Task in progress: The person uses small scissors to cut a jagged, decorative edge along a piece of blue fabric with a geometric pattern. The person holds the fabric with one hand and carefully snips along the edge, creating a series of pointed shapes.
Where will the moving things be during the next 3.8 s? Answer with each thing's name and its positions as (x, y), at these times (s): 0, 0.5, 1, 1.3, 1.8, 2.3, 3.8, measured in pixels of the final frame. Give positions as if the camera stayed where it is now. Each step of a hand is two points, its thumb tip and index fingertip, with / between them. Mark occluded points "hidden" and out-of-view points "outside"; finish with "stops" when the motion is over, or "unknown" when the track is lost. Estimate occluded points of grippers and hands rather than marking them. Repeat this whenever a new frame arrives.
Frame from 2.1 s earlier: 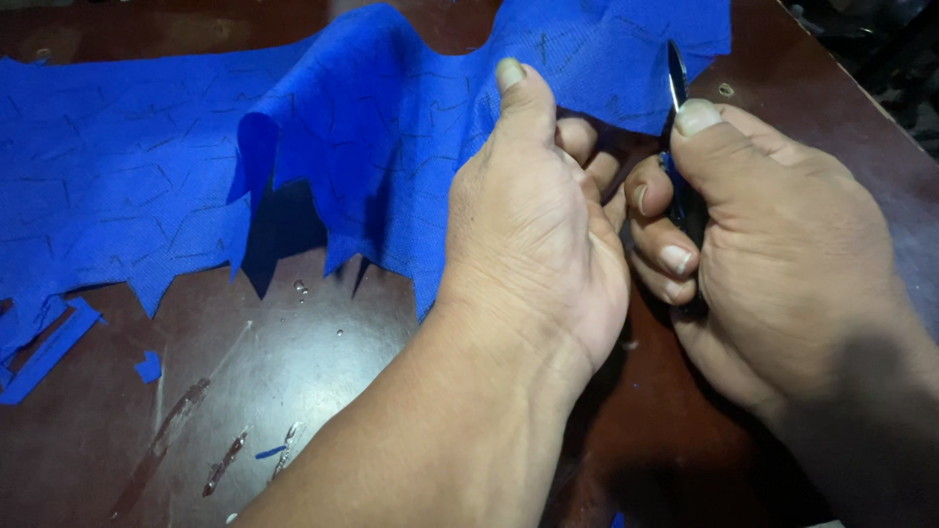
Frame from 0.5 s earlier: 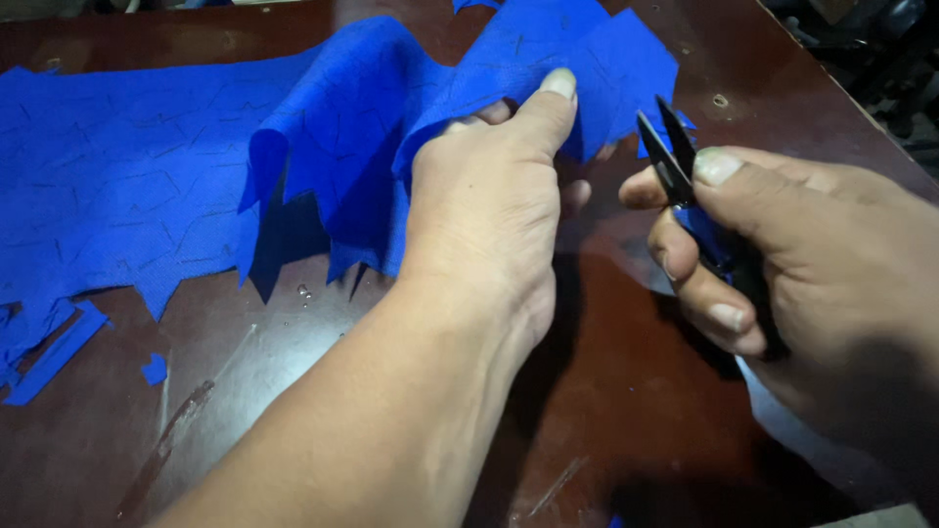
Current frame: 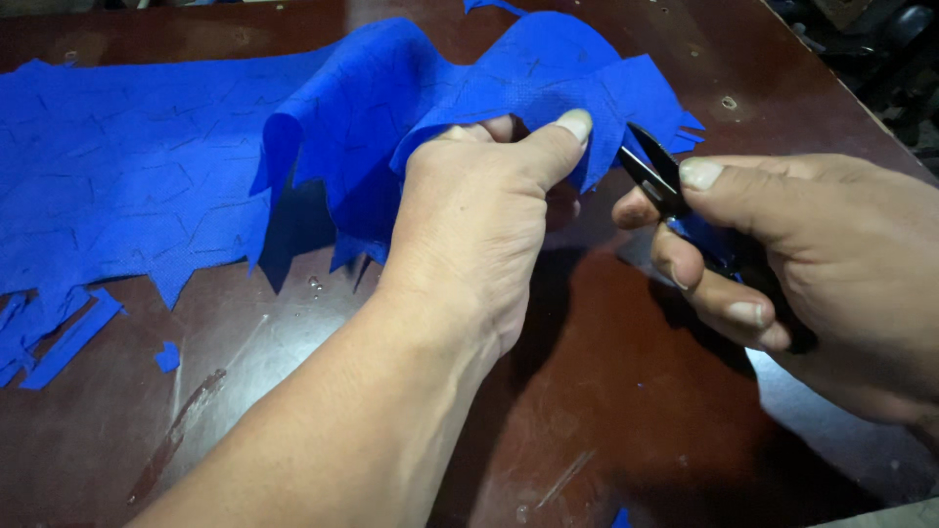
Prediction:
small black scissors: (701, 232) (706, 222) (686, 213) (682, 215) (683, 219) (681, 223) (672, 215)
left hand: (588, 116)/(562, 149) (599, 142)/(586, 135) (607, 149)/(598, 132) (608, 156)/(596, 142) (611, 158)/(602, 152) (607, 167)/(593, 164) (619, 176)/(602, 147)
right hand: (680, 172)/(617, 219) (689, 158)/(617, 203) (668, 164)/(616, 199) (659, 170)/(623, 207) (663, 167)/(640, 210) (658, 168)/(630, 210) (650, 163)/(652, 241)

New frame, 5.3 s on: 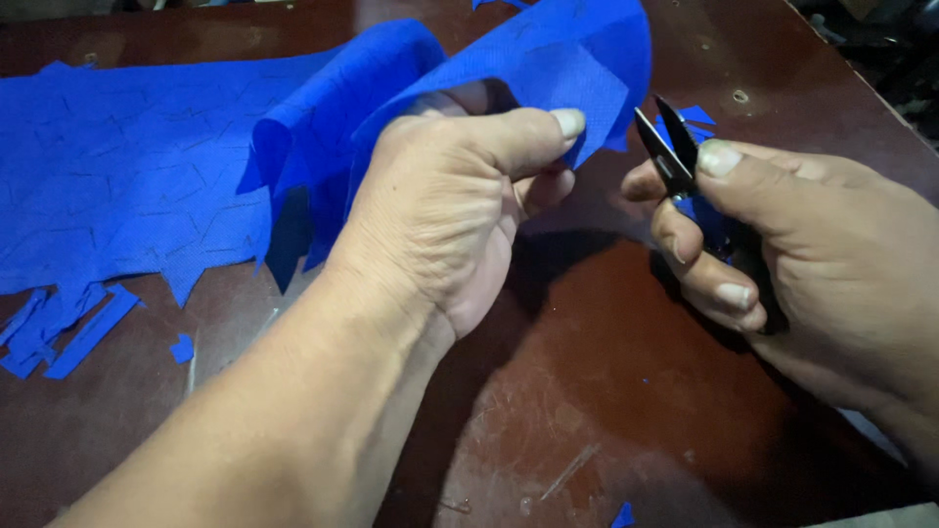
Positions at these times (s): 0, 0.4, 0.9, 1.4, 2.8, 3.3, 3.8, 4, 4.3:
large blue patterned fabric: (315, 154) (291, 163) (238, 165) (230, 158) (195, 140) (173, 136) (164, 145) (161, 150) (150, 156)
small black scissors: (704, 217) (701, 176) (653, 164) (645, 138) (591, 134) (580, 155) (605, 115) (610, 121) (608, 125)
left hand: (586, 118)/(557, 109) (537, 125)/(547, 137) (512, 147)/(504, 158) (496, 119)/(496, 121) (442, 94)/(447, 110) (437, 100)/(427, 135) (450, 119)/(429, 124) (449, 117)/(426, 122) (445, 135)/(430, 113)
right hand: (695, 152)/(631, 188) (672, 115)/(608, 168) (606, 119)/(573, 196) (596, 92)/(560, 168) (542, 89)/(522, 168) (544, 110)/(520, 178) (563, 73)/(530, 135) (567, 82)/(537, 154) (568, 83)/(568, 164)

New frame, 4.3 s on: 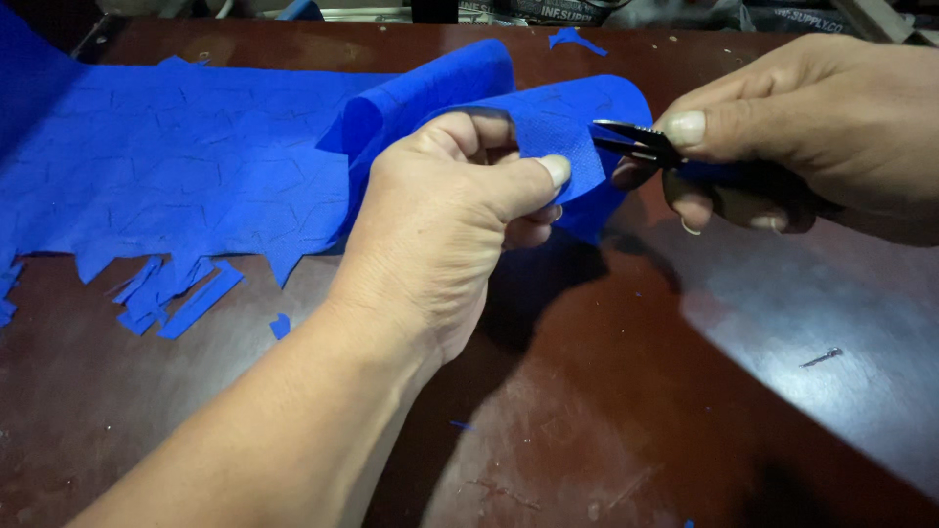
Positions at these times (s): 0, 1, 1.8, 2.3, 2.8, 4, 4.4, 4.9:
small black scissors: (697, 167) (672, 174) (679, 178) (673, 165) (682, 163) (680, 164) (680, 171) (680, 172)
left hand: (562, 162)/(546, 142) (562, 189)/(557, 166) (559, 179)/(556, 128) (559, 175)/(577, 145) (573, 180)/(583, 167) (573, 154)/(534, 190) (572, 161)/(536, 193) (574, 166)/(544, 200)
right hand: (665, 127)/(651, 198) (635, 144)/(640, 208) (641, 127)/(605, 189) (640, 124)/(631, 189) (650, 118)/(614, 176) (643, 126)/(638, 187) (641, 135)/(626, 192) (641, 132)/(629, 196)

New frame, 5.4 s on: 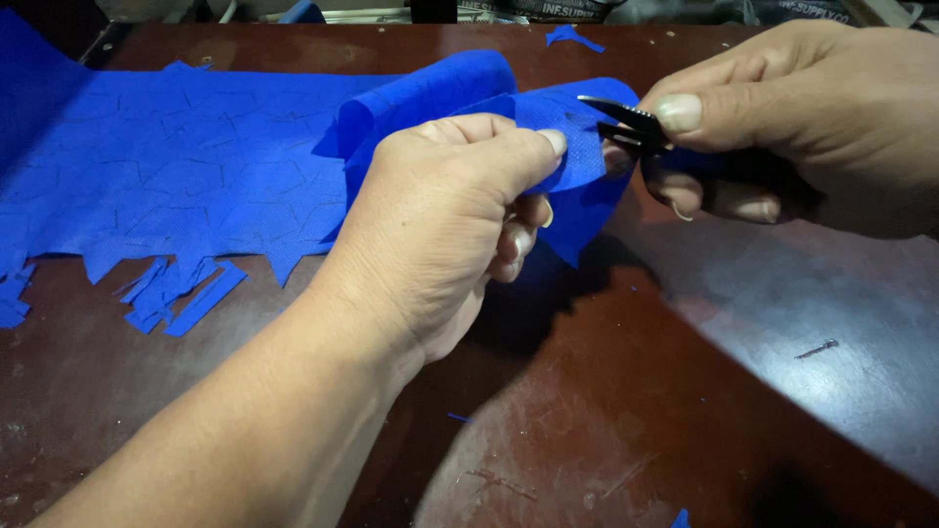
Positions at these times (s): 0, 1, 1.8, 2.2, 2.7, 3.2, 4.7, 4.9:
small black scissors: (690, 157) (686, 161) (696, 169) (713, 164) (701, 174) (694, 174) (647, 179) (647, 178)
left hand: (561, 140)/(527, 177) (579, 173)/(550, 201) (573, 174)/(549, 203) (561, 160)/(539, 155) (567, 163)/(529, 180) (576, 180)/(549, 200) (592, 194)/(555, 205) (590, 196)/(571, 202)
right hand: (651, 113)/(643, 184) (649, 117)/(617, 181) (662, 121)/(667, 201) (685, 117)/(630, 184) (664, 130)/(618, 199) (652, 135)/(672, 210) (607, 147)/(631, 209) (602, 144)/(640, 209)

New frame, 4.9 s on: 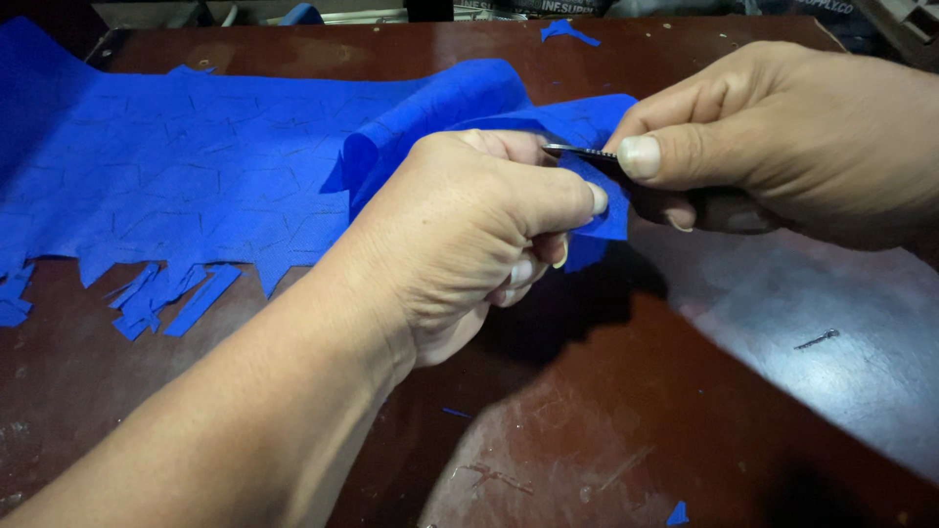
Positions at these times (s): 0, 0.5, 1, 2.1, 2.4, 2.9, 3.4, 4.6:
large blue patterned fabric: (301, 164) (311, 167) (353, 175) stops
small black scissors: (657, 191) (688, 197) (817, 91) (716, 142) (788, 122) (701, 164) (674, 166) (658, 201)
small blue fabric piece: hidden (594, 141) (722, 84) (586, 131) (578, 122) stops
left hand: (592, 209)/(572, 215) (587, 128)/(554, 140) (725, 199)/(738, 256) (570, 142)/(562, 127) (567, 135)/(551, 126) (565, 141)/(556, 132) (577, 131)/(563, 124) (572, 122)/(547, 128)
right hand: (611, 154)/(649, 222) (679, 144)/(643, 174) (748, 116)/(784, 144) (673, 138)/(683, 176) (776, 99)/(746, 102) (709, 103)/(674, 99) (677, 142)/(653, 126) (656, 148)/(616, 162)

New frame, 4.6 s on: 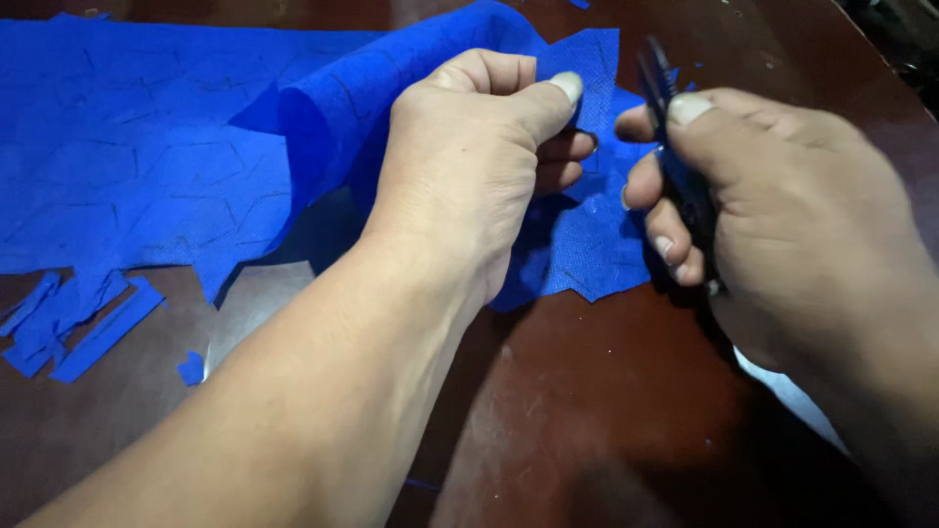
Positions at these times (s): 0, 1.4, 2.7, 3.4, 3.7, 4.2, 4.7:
small black scissors: (679, 169) (716, 116) (732, 114) (718, 134) (716, 136) (700, 195) (701, 195)
small blue fabric piece: (582, 79) (619, 118) (644, 79) (630, 98) (625, 100) (621, 106) (617, 102)
left hand: (577, 74)/(546, 83) (614, 136)/(605, 89) (642, 98)/(607, 116) (628, 104)/(605, 120) (618, 102)/(593, 123) (603, 90)/(569, 121) (597, 83)/(565, 120)
right hand: (680, 104)/(628, 124) (645, 131)/(666, 97) (655, 99)/(690, 76) (630, 136)/(677, 104) (639, 127)/(672, 111) (701, 129)/(640, 155) (699, 127)/(639, 160)

